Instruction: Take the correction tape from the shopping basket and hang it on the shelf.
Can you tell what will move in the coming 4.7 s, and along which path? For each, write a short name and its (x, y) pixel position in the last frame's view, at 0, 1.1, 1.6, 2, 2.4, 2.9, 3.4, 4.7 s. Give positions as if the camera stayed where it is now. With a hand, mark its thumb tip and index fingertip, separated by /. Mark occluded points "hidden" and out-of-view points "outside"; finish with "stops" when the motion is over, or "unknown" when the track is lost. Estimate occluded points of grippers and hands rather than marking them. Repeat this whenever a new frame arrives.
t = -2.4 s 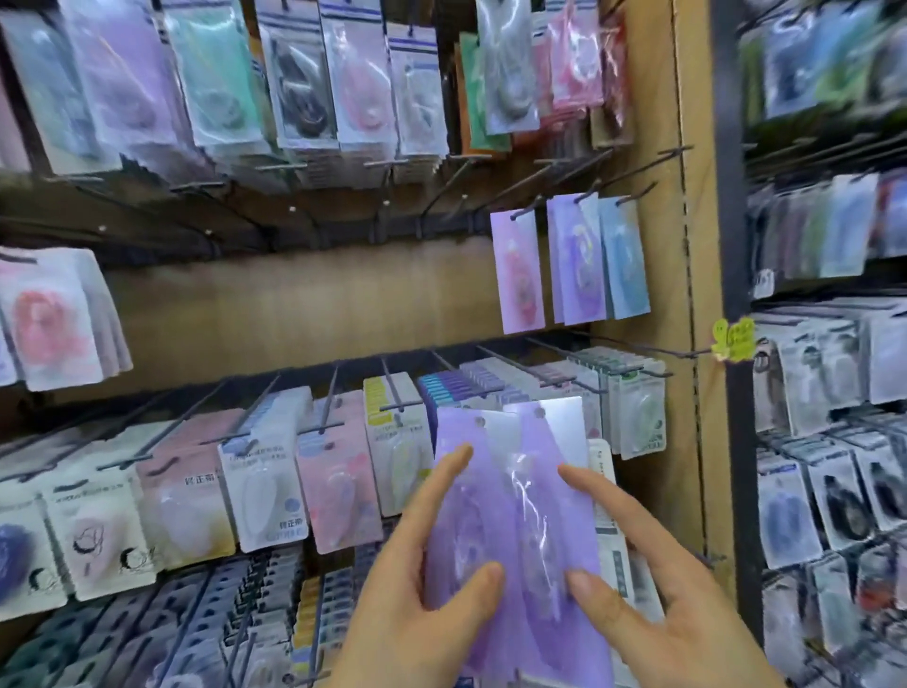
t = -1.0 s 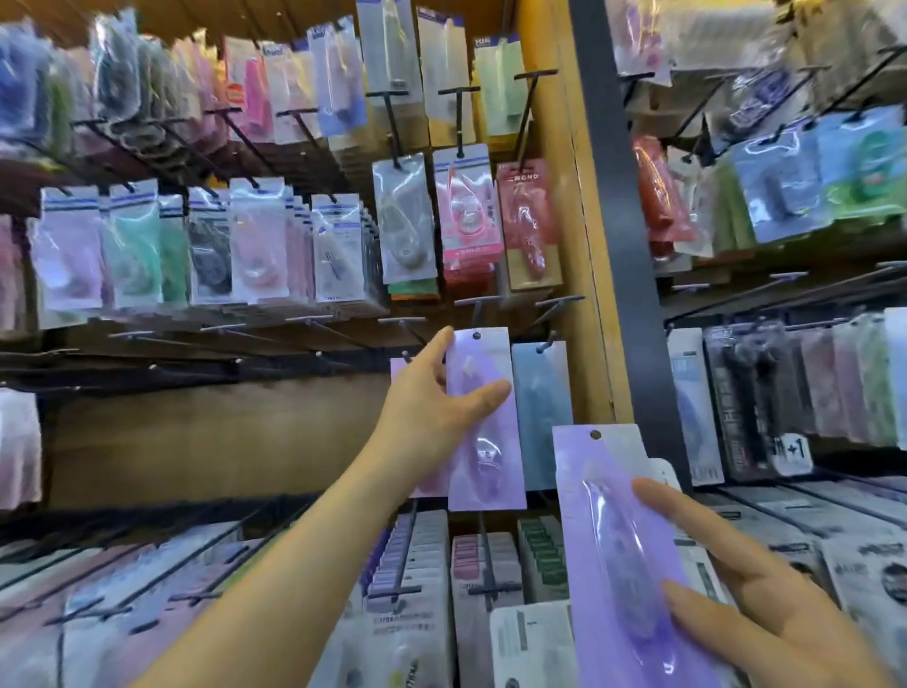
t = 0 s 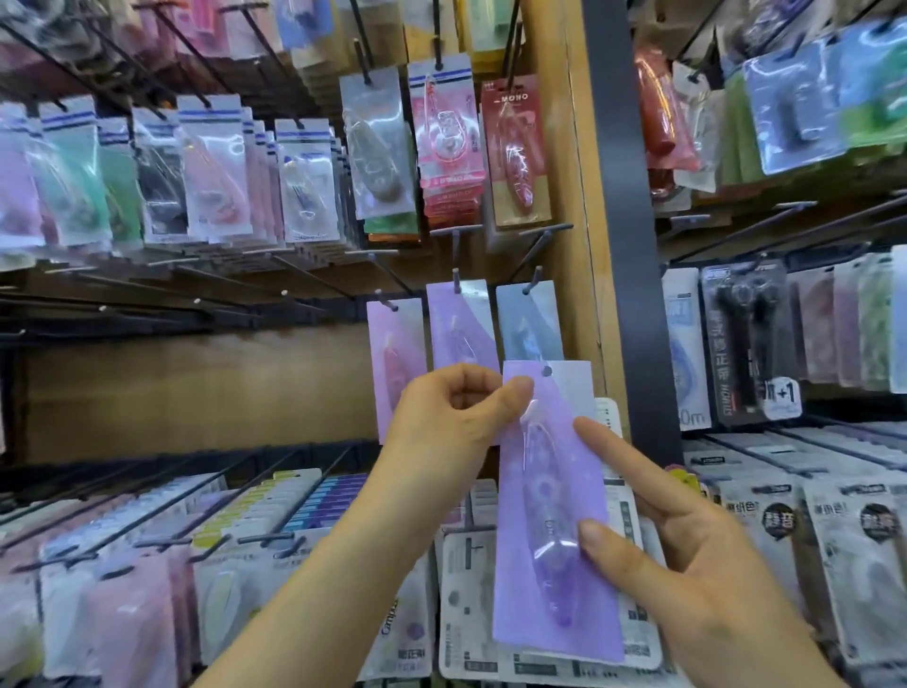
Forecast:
purple correction tape pack: (554, 511) (455, 366) (451, 338) (451, 338) (451, 338) (451, 338) (451, 338) hidden
blue Campus correction tape pack: (628, 532) (590, 500) (577, 494) (415, 375) (471, 460) (475, 453) (175, 505) outside
blue Campus correction tape pack: (471, 603) (510, 566) (511, 609) (581, 494) (586, 506) (372, 449) outside outside
left hand: (525, 378)/(517, 400) (439, 287)/(429, 294) (601, 507)/(537, 377) (437, 420)/(490, 383) (483, 495)/(464, 483) (428, 460)/(448, 470) outside outside
right hand: (574, 555)/(581, 420) (674, 545)/(598, 414) (607, 489)/(579, 435) (664, 546)/(588, 446) (660, 487)/(593, 454) (511, 512)/(500, 429) (178, 551)/(171, 521) outside

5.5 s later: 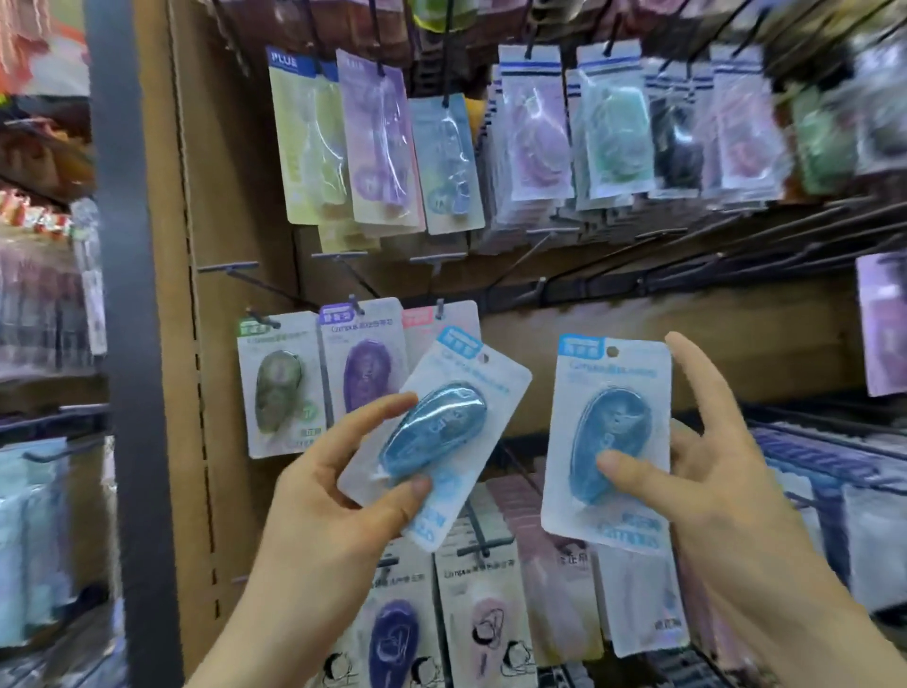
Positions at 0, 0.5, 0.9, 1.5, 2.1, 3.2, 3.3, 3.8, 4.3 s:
blue Campus correction tape pack: (609, 443) (556, 343) (556, 349) (540, 337) hidden hidden hidden hidden hidden
blue Campus correction tape pack: (437, 433) (451, 406) (468, 395) (484, 376) (553, 349) (528, 354) (528, 354) hidden hidden
left hand: (432, 483)/(421, 400) (461, 464)/(436, 367) (481, 450)/(458, 357) (496, 395)/(462, 336) (563, 427)/(555, 345) (478, 490)/(500, 460) (472, 519)/(494, 497) outside outside
right hand: (594, 454)/(662, 320) (549, 346)/(580, 247) (543, 343)/(544, 284) (561, 319)/(560, 294) (575, 344)/(580, 290) (535, 392)/(569, 326) (555, 410)/(578, 350) outside outside

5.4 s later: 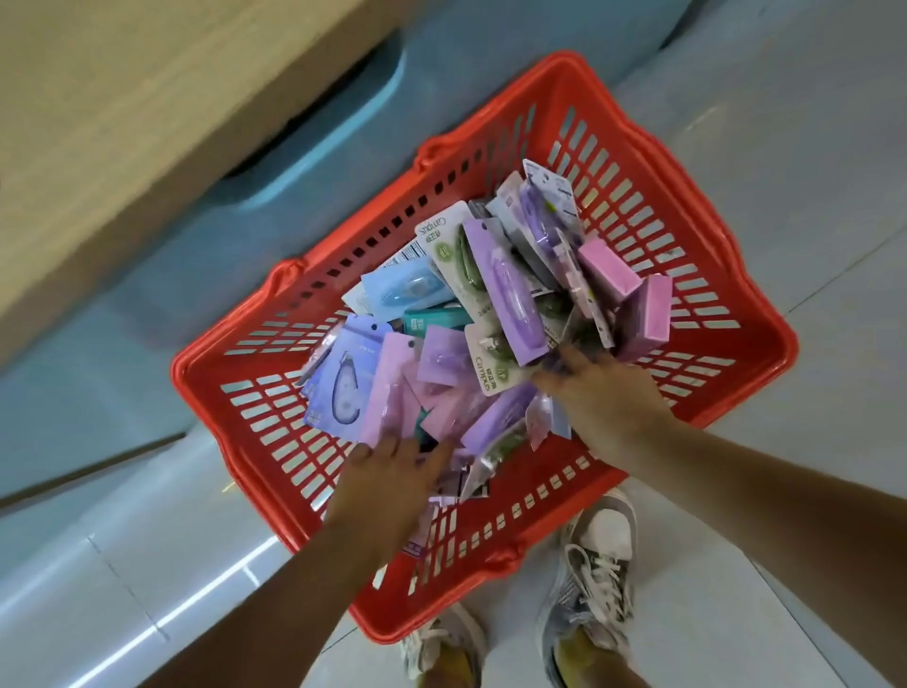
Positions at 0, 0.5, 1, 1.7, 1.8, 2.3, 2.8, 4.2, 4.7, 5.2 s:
green Campus correction tape pack: (456, 255) (456, 255) (456, 255) (456, 255) (453, 257) (487, 175) hidden hidden hidden hidden
green Campus correction tape pack: (496, 355) (496, 355) (496, 355) (496, 355) (496, 355) (568, 386) hidden hidden hidden hidden
pink Campus correction tape pack: hidden (547, 320) (553, 324) (514, 341) (507, 345) (416, 388) hidden hidden hidden hidden
gray correction tape pack: hidden (575, 388) (650, 375) (682, 384) (696, 397) (748, 319) hidden hidden hidden hidden
left hand: (422, 504)/(451, 419) (378, 408)/(341, 346) (583, 336)/(540, 311) (531, 329)/(450, 265) (521, 334)/(446, 269) (467, 391)/(470, 325) unknown
right hand: (575, 402)/(530, 360) (570, 370)/(580, 339) (664, 330)/(691, 306) (682, 403)/(676, 337) (701, 399)/(689, 354) (710, 362)/(717, 290) unknown

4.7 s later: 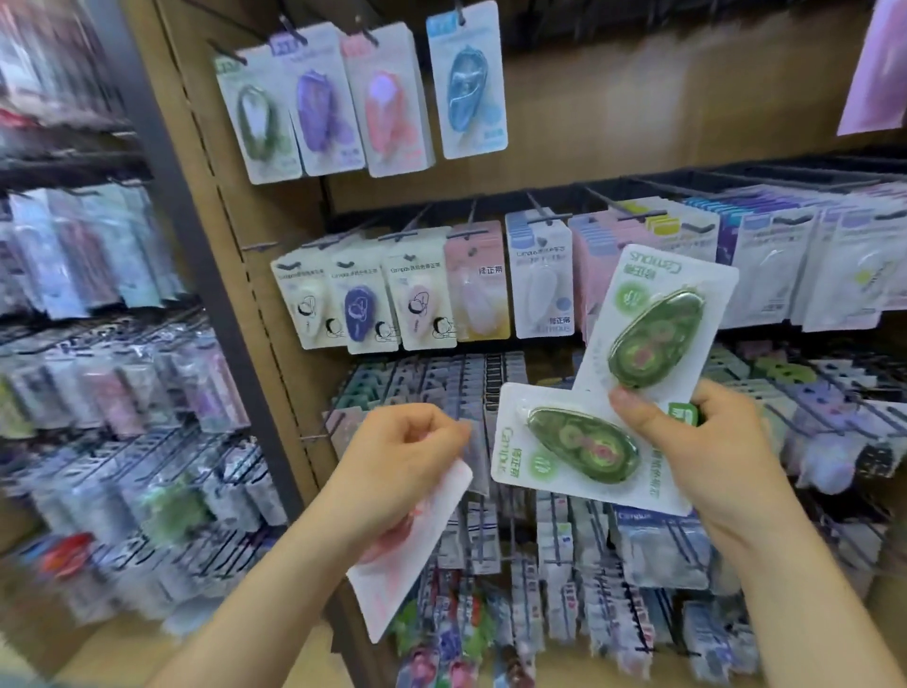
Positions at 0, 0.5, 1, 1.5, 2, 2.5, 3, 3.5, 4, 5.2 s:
green Campus correction tape pack: (655, 336) (480, 291) (314, 243) (251, 183) (226, 189) (200, 108) (195, 96) (186, 88) (200, 102) (180, 85)
green Campus correction tape pack: (587, 445) (432, 399) (292, 326) (282, 213) (248, 157) (223, 114) (236, 147) (234, 154) (234, 165) (213, 144)
pink Campus correction tape pack: (407, 546) (286, 456) (236, 319) (160, 290) (141, 265) (189, 246) (191, 240) (172, 233) (189, 226) (177, 280)
gray correction tape pack: hidden hidden hidden (302, 118) (234, 92) (241, 24) (247, 65) (239, 67) (237, 75) (337, 71)
left hand: (470, 416)/(460, 463) (379, 361)/(406, 334) (289, 214)/(308, 246) (226, 214)/(233, 244) (187, 187)/(208, 208) (183, 127)/(207, 167) (184, 120)/(210, 146) (172, 117)/(192, 136) (191, 123)/(195, 111) (218, 196)/(234, 229)
right hand: (616, 396)/(607, 382) (467, 347)/(454, 334) (325, 295)/(318, 289) (310, 178)/(336, 192) (263, 139)/(274, 131) (250, 83)/(297, 83) (257, 116)/(292, 120) (259, 127)/(274, 125) (258, 135)/(267, 132) (342, 40)/(327, 89)

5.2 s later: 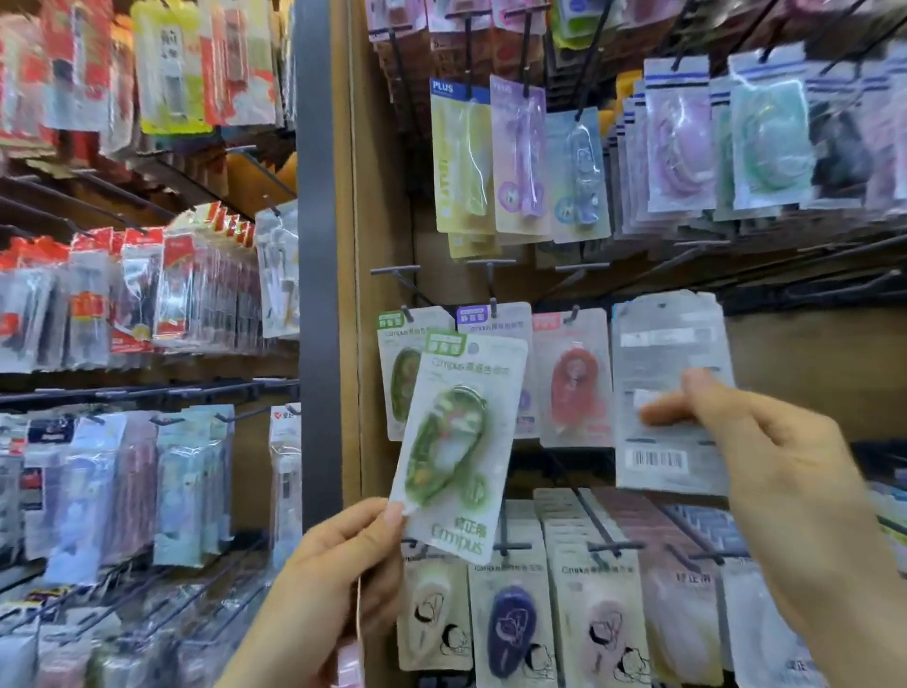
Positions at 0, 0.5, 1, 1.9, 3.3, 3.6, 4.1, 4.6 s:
green Campus correction tape pack: (456, 445) (416, 369) (398, 363) (410, 355) (420, 374) stops
pink Campus correction tape pack: (351, 645) (383, 568) (373, 557) (401, 507) outside outside outside (671, 495)
gray correction tape pack: (672, 393) (488, 387) (469, 380) (530, 419) outside outside outside (763, 555)
left hand: (431, 504)/(430, 544) (391, 429)/(390, 447) (375, 419)/(383, 440) (441, 385)/(408, 310) (796, 447)/(778, 560) outside (863, 562)/(854, 538) (584, 494)/(591, 471)
right hand: (697, 366)/(641, 405) (448, 415)/(453, 447) (424, 405)/(428, 426) (504, 452)/(513, 361) outside outside outside (754, 581)/(765, 616)

